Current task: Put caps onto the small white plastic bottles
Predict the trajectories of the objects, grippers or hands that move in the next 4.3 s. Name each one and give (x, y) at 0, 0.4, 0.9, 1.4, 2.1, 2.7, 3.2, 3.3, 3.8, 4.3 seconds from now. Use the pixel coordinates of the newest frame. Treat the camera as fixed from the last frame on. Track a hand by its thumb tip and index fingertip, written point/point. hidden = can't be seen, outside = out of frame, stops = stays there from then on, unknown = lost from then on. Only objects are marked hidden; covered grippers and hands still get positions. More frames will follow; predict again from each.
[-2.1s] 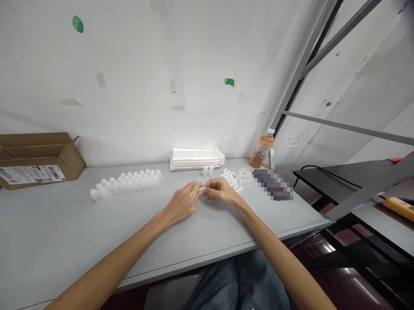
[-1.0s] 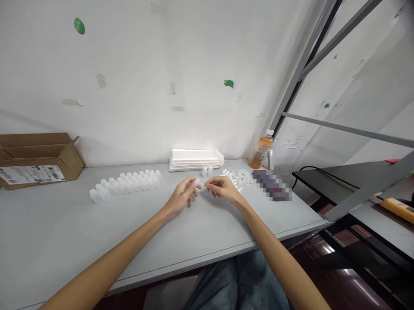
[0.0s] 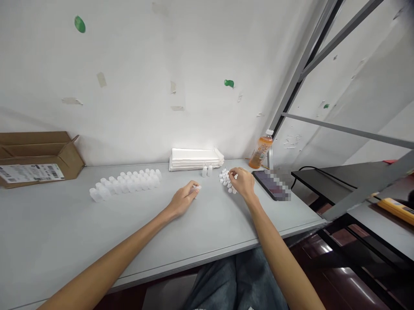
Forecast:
small white bottle cap: hidden (226, 179) (209, 186) (206, 187) stops
left hand: (199, 188)/(200, 190) (200, 190)/(201, 192) (199, 190)/(201, 190) (198, 189)/(201, 189) (195, 188)/(201, 185) (199, 189)/(202, 181) (201, 191)/(202, 179) (201, 192)/(203, 181) (202, 193)/(203, 188) (204, 193)/(206, 194)
right hand: (231, 173)/(229, 174) (227, 178)/(227, 180) (211, 185)/(211, 188) (206, 186)/(206, 188) (202, 190)/(200, 187) (203, 189)/(201, 186) (204, 186)/(203, 187) (204, 185)/(204, 188) (204, 186)/(206, 191) (203, 185)/(205, 186)

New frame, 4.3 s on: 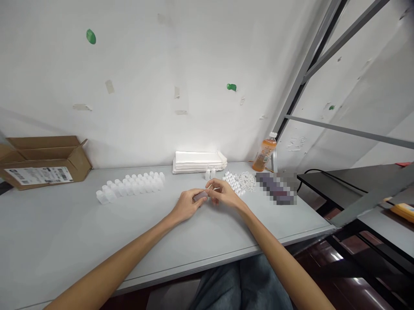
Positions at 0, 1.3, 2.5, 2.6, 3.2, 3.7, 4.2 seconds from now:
small white plastic bottle: (201, 196) (200, 196) (200, 195) (200, 195) (202, 195) (203, 197) (196, 184)
small white bottle cap: (207, 193) (206, 193) (206, 192) (206, 192) (206, 192) (206, 194) (197, 179)
left hand: (207, 197)/(209, 197) (206, 197)/(208, 195) (207, 196)/(209, 199) (208, 198)/(209, 200) (208, 196)/(208, 201) (210, 197)/(209, 205) (199, 182)/(199, 187)
right hand: (206, 189)/(208, 190) (205, 189)/(212, 198) (206, 189)/(210, 196) (205, 190)/(212, 198) (205, 188)/(215, 196) (205, 189)/(215, 198) (209, 183)/(207, 189)

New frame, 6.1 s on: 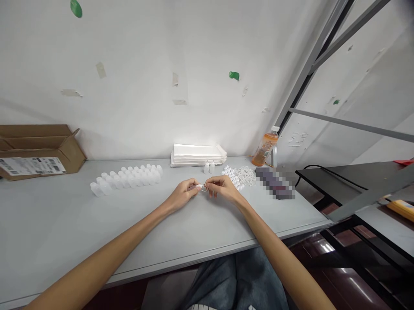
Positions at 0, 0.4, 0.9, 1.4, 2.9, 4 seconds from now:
small white plastic bottle: (196, 187) (196, 189) (196, 188) (193, 174) (202, 167) (201, 168)
small white bottle cap: (200, 186) (200, 188) (200, 187) (194, 171) (202, 164) (201, 165)
left hand: (203, 186)/(201, 191) (202, 188)/(202, 191) (202, 187)/(202, 191) (197, 175)/(195, 172) (204, 172)/(200, 173) (157, 177)/(158, 171)
right hand: (206, 185)/(206, 190) (206, 186)/(206, 191) (204, 186)/(204, 192) (221, 173)/(216, 176) (222, 175)/(219, 181) (222, 178)/(220, 183)

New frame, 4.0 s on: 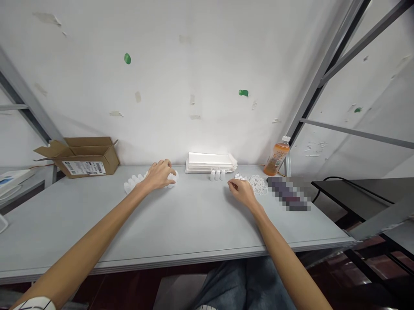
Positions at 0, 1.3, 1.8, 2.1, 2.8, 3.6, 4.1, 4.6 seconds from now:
small white plastic bottle: (173, 177) (204, 190) (205, 192) (205, 191) (199, 187) (194, 186) (202, 186) (207, 190)
small white plastic tether ring: hidden (254, 180) (255, 180) (252, 172) (213, 189) (209, 188) (212, 184) (211, 188)
left hand: (174, 181)/(175, 175) (208, 195)/(205, 191) (208, 196)/(207, 193) (209, 194)/(208, 193) (212, 190)/(205, 187) (208, 185)/(203, 189) (207, 186)/(210, 186) (208, 189)/(214, 188)
right hand: (232, 184)/(230, 190) (253, 180)/(254, 178) (255, 179)/(255, 180) (258, 173)/(256, 175) (216, 188)/(213, 191) (210, 192)/(207, 189) (215, 186)/(211, 187) (212, 189)/(207, 191)

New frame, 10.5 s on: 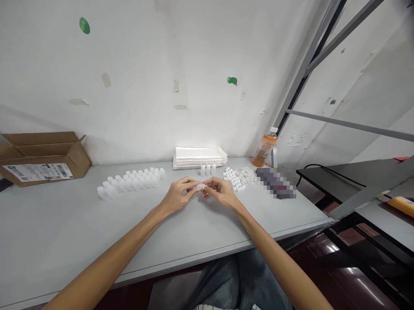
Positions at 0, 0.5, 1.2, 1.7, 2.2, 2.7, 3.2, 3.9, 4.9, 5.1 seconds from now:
small white bottle cap: hidden hidden hidden hidden (227, 175) (212, 185) (209, 183) (204, 186) (208, 188) (208, 186)
left hand: (200, 189)/(203, 185) (200, 188)/(202, 194) (198, 178)/(200, 183) (199, 182)/(197, 188) (201, 186)/(198, 193) (200, 184)/(199, 190) (200, 185)/(198, 192) (202, 189)/(203, 194) (203, 190)/(206, 192) (205, 190)/(208, 190)
right hand: (203, 187)/(201, 187) (206, 182)/(202, 184) (201, 187)/(202, 195) (203, 187)/(207, 195) (227, 174)/(227, 176) (215, 185)/(214, 188) (207, 185)/(207, 187) (205, 188)/(204, 187) (206, 186)/(211, 193) (207, 182)/(213, 194)

